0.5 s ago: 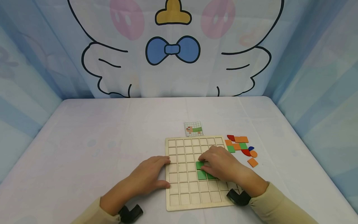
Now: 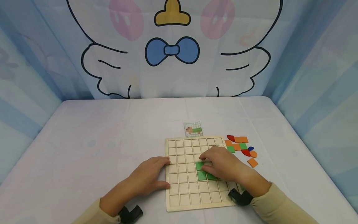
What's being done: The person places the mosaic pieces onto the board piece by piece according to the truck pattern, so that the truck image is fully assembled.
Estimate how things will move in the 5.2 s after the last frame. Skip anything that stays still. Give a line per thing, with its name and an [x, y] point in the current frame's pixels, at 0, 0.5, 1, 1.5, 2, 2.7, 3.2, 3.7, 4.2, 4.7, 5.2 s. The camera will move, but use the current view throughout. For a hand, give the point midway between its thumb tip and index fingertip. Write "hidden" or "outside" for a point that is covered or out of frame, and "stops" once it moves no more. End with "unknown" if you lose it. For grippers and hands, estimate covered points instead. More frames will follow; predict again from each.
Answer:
green square tile: [230, 149] [230, 149] [230, 149] [232, 151] [232, 153] [235, 155] [229, 155] [219, 162] [212, 165] stops
right hand: [202, 162] [219, 151] [230, 148] [231, 153] [232, 154] [232, 156] [228, 155] [217, 161] [210, 164] stops

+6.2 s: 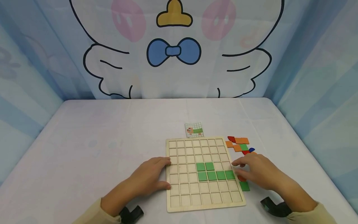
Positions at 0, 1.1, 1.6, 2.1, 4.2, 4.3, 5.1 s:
green square tile: [244, 186] [244, 177] [245, 174] [246, 173] [223, 164] [222, 164] [218, 165]
orange round tile: [242, 177] hidden [241, 164] stops
right hand: [233, 169] [241, 178] [241, 172] [245, 174] [223, 164] [223, 164] [219, 165]

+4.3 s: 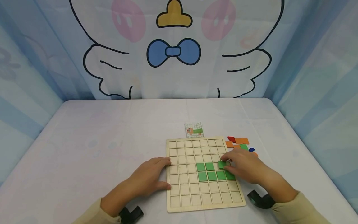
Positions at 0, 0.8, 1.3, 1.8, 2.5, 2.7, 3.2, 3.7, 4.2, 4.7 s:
right hand: [223, 164] [219, 165] [218, 164] [217, 165] [236, 151] [240, 150] [243, 152] stops

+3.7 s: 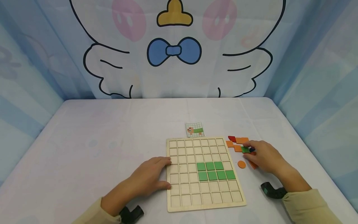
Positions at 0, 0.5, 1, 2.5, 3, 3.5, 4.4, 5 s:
green square tile: [245, 150] [246, 151] [246, 152] [234, 158] [229, 162] [227, 165] stops
right hand: [243, 151] [243, 151] [244, 153] [234, 158] [229, 162] [228, 164] [227, 163] [235, 153]

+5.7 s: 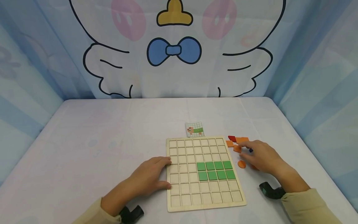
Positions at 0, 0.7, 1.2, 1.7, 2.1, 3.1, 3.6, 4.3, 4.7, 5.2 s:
orange square tile: [238, 149] [238, 151] [239, 152] [234, 151] [223, 153] [200, 166] [193, 167] stops
right hand: [238, 150] [238, 151] [238, 152] [234, 151] [225, 154] [201, 165] [194, 166] [193, 167] [193, 166] [205, 158]

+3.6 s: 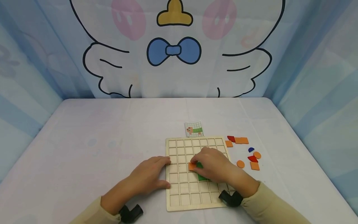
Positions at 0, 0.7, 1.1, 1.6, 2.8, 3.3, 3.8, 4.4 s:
right hand: [193, 166] [192, 166] [192, 166] [204, 157] [250, 162] [254, 167] [249, 166] [248, 166]

